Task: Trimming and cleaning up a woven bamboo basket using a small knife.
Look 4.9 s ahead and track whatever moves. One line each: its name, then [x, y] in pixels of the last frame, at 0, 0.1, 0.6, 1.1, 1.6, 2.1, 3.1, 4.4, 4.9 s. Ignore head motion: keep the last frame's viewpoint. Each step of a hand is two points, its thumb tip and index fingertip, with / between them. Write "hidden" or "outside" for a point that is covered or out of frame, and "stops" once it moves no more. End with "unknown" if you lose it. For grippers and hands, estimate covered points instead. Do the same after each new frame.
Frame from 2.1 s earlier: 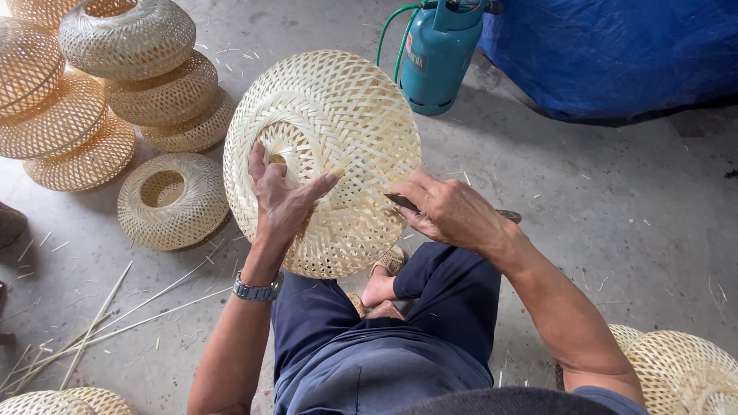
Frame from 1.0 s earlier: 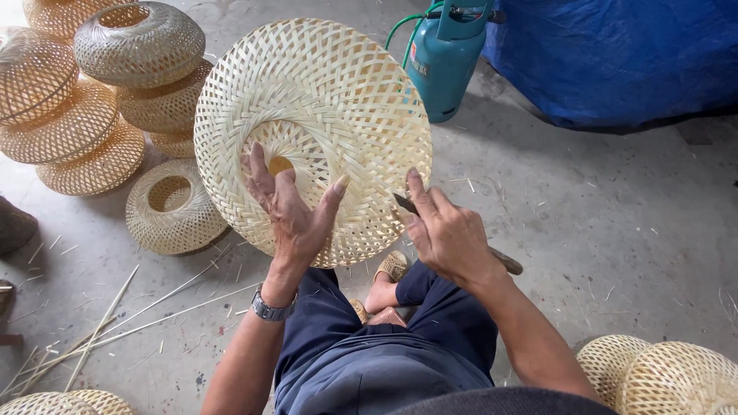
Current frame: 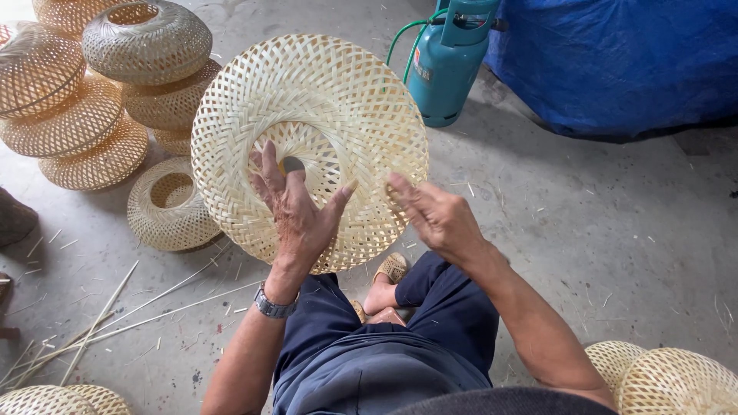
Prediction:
round woven bamboo basket: [310, 152] [305, 155] [310, 147] [323, 170] [320, 172] [308, 167] [304, 164] [329, 163] [334, 170]
small knife with wooden handle: [444, 225] [446, 225] [458, 228] [450, 237] [443, 245] [437, 252] [395, 235] [471, 235] [449, 210]
left hand: [349, 191]/[304, 169] [344, 192]/[302, 174] [352, 194]/[306, 165] [342, 198]/[309, 191] [348, 209]/[313, 203] [350, 211]/[313, 205] [350, 207]/[310, 203] [351, 197]/[318, 182] [350, 196]/[318, 184]
right hand: [401, 204]/[389, 175] [424, 183]/[417, 155] [395, 222]/[387, 170] [417, 200]/[414, 166] [443, 215]/[439, 201] [396, 222]/[401, 225] [366, 226]/[374, 182] [401, 236]/[385, 184] [421, 195]/[415, 161]

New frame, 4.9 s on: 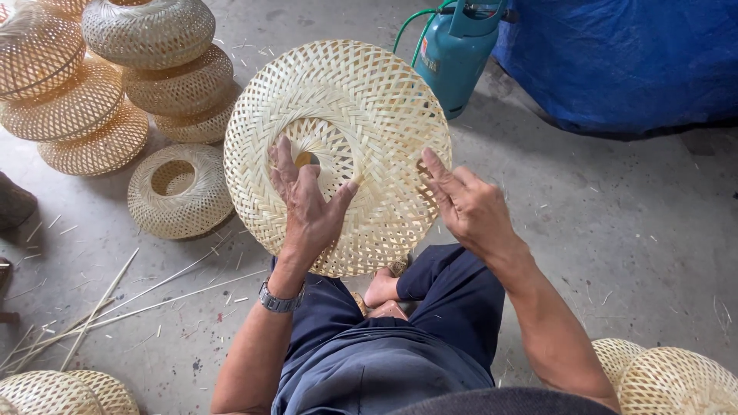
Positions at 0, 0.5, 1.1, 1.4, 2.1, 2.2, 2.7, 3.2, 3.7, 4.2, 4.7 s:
round woven bamboo basket: [338, 158] [322, 146] [329, 143] [316, 130] [305, 128] [302, 125] [303, 130] [313, 135] [308, 141] [334, 149] [318, 156]
small knife with wooden handle: [455, 202] [479, 230] [470, 236] [449, 246] [423, 229] [429, 239] [430, 221] [426, 234] [423, 245] [447, 237] [453, 221]
left hand: [354, 186]/[321, 172] [353, 185]/[319, 158] [357, 181]/[323, 158] [352, 175]/[315, 163] [349, 178]/[310, 176] [348, 177]/[310, 177] [343, 175]/[306, 175] [347, 176]/[311, 174] [337, 183]/[301, 173] [332, 189]/[302, 182] [321, 196]/[284, 186]
right hand: [427, 186]/[422, 151] [405, 213]/[423, 208] [404, 210]/[418, 207] [410, 204]/[411, 191] [397, 196]/[399, 203] [398, 197]/[399, 208] [410, 191]/[412, 206] [381, 214]/[398, 218] [390, 225]/[405, 226] [409, 213]/[421, 179] [422, 200]/[427, 174]

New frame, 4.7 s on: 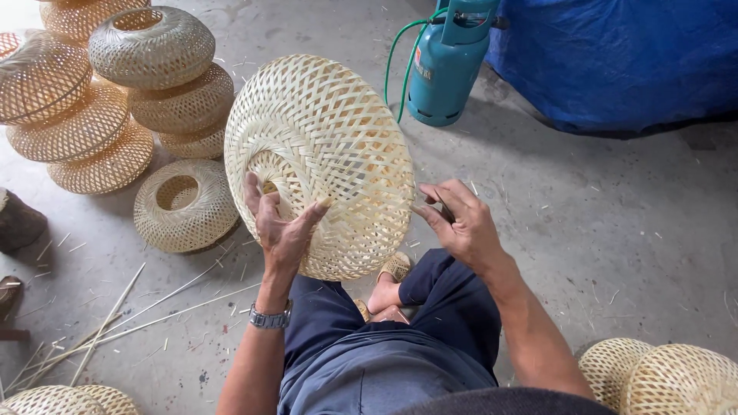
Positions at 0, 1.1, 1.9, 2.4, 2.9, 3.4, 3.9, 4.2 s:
round woven bamboo basket: [319, 167] [308, 180] [295, 172] [296, 170] [310, 169] [316, 166] [300, 159] [297, 157]
small knife with wooden handle: [452, 228] [430, 246] [409, 243] [408, 250] [425, 258] [426, 262] [418, 245] [416, 237]
left hand: [323, 206]/[288, 197] [339, 231]/[290, 219] [351, 232]/[288, 219] [358, 232]/[298, 221] [368, 229]/[309, 219] stops
right hand: [421, 208]/[425, 182] [414, 229]/[413, 201] [382, 233]/[393, 191] [389, 227]/[391, 197] [402, 219]/[406, 191] [412, 216]/[415, 189] [395, 229]/[420, 183] [388, 219]/[410, 172]

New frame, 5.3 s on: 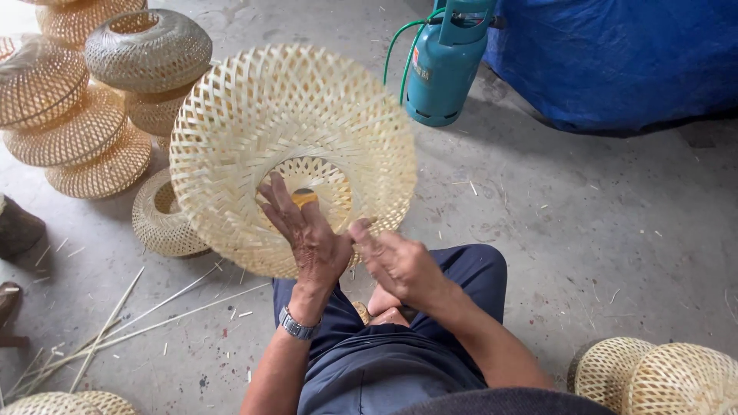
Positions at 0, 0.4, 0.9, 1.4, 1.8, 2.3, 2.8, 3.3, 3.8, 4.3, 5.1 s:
round woven bamboo basket: [293, 160] [317, 170] [303, 154] [302, 165] [293, 166] [293, 155] [300, 162] [290, 163] [310, 166] [305, 150] [304, 161]
small knife with wooden handle: [456, 220] [472, 215] [451, 239] [421, 238] [455, 211] [450, 240] [451, 241] [461, 238] [470, 236] [455, 246] [453, 256]
left hand: [363, 215]/[311, 202] [351, 225]/[300, 207] [357, 229]/[301, 204] [360, 227]/[302, 205] [349, 227]/[294, 206] [352, 225]/[292, 199] [355, 229]/[297, 204] [357, 220]/[296, 203] [351, 224]/[294, 208] [350, 227]/[293, 204] [330, 237]/[281, 214]
right hand: [367, 261]/[354, 230] [445, 191]/[460, 147] [396, 222]/[398, 169] [382, 216]/[378, 179] [429, 180]/[430, 144] [388, 225]/[389, 174] [390, 224]/[369, 188] [372, 251]/[356, 215] [451, 185]/[474, 152] [401, 227]/[408, 178] [426, 208]/[438, 175]

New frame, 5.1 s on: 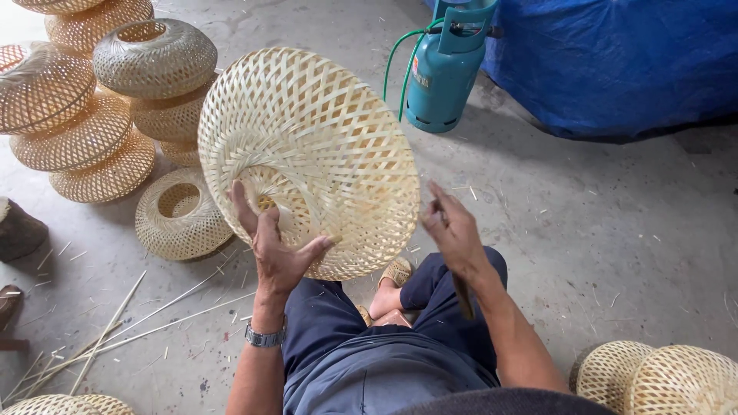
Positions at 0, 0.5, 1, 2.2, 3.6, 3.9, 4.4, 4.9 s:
round woven bamboo basket: [309, 163] [323, 183] [310, 176] [281, 167] [284, 178] [287, 171] [318, 184] [310, 180]
small knife with wooden handle: [454, 258] [435, 266] [433, 232] [425, 233] [414, 259] [438, 238] [423, 250] [419, 248]
left hand: [334, 238]/[286, 215] [309, 214]/[296, 210] [318, 221]/[286, 216] [330, 226]/[278, 225] [341, 224]/[289, 222] [322, 224]/[271, 217] [306, 203]/[290, 205] [314, 207]/[284, 213]
right hand: [428, 211]/[440, 178] [393, 242]/[408, 195] [395, 212]/[401, 184] [390, 214]/[396, 169] [381, 238]/[369, 209] [411, 203]/[420, 168] [379, 237]/[400, 192] [372, 232]/[386, 205]

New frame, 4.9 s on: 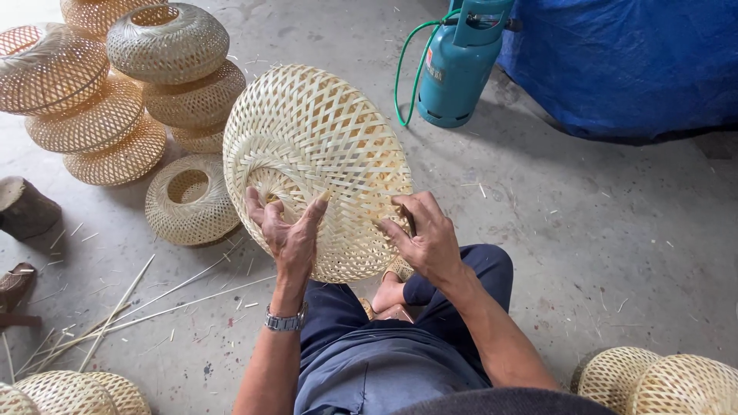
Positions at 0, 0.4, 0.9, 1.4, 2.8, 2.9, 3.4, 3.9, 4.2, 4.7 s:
round woven bamboo basket: [318, 173] [315, 177] [306, 177] [316, 185] [316, 180] [315, 176] [304, 144] [301, 170] [302, 175] [321, 195]
small knife with wooden handle: [427, 244] [425, 247] [446, 224] [443, 227] [426, 245] [426, 247] [431, 255] [426, 289] [434, 254] [437, 240]
left hand: [321, 200]/[292, 205] [321, 207]/[288, 210] [327, 211]/[281, 207] [326, 213]/[289, 207] [325, 204]/[289, 205] [327, 205]/[288, 201] [324, 207]/[281, 193] [320, 202]/[277, 197] [320, 206]/[279, 201] [323, 212]/[293, 205]
right hand: [380, 227]/[395, 200] [384, 232]/[393, 211] [392, 219]/[402, 198] [398, 229]/[404, 203] [386, 231]/[392, 215] [388, 230]/[396, 216] [394, 226]/[407, 188] [420, 235]/[408, 237] [411, 215]/[409, 207] [389, 242]/[393, 200]

